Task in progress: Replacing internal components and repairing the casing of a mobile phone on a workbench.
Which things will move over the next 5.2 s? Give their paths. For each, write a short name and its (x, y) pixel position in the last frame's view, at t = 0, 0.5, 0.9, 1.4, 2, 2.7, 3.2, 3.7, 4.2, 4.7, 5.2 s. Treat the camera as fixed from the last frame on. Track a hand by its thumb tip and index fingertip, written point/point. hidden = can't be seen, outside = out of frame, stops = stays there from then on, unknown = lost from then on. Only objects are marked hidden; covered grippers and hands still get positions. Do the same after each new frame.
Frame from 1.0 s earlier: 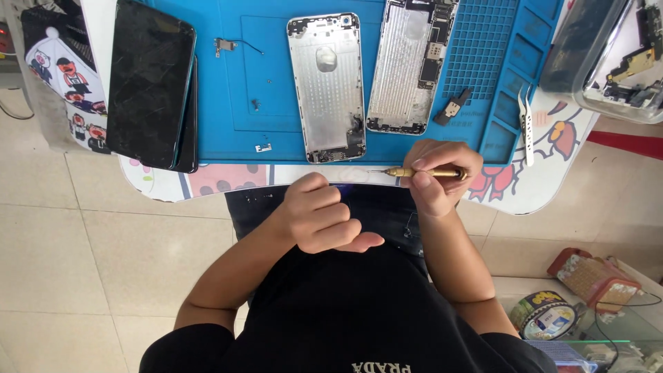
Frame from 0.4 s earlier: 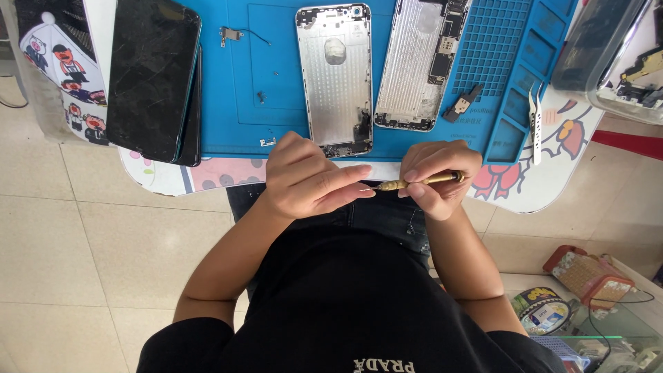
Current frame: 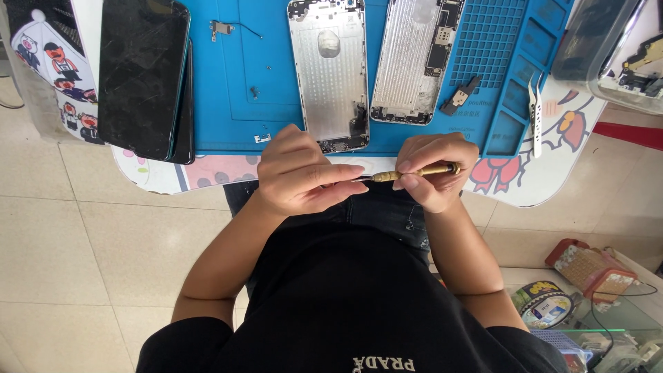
gold precision screwdriver: (412, 173) (412, 171) (411, 172) (412, 172) (412, 163) (424, 146) (415, 145) (411, 151) (395, 164) (391, 163) hidden
left hand: (369, 192)/(357, 170) (362, 183)/(351, 171) (361, 186)/(351, 171) (360, 186)/(350, 174) (364, 190)/(349, 165) (359, 152)/(359, 144) (361, 151)/(360, 144) (359, 151)/(360, 145) (363, 151)/(366, 135) (382, 161)/(376, 143) (373, 156)/(364, 155)
right hand: (402, 172)/(408, 167) (402, 171)/(408, 165) (402, 171)/(407, 166) (400, 171)/(405, 165) (403, 169)/(407, 159) (404, 143)/(406, 136) (386, 147)/(399, 137) (376, 154)/(395, 142) (362, 160)/(379, 145) (371, 159)/(384, 141) (387, 179)/(392, 178)

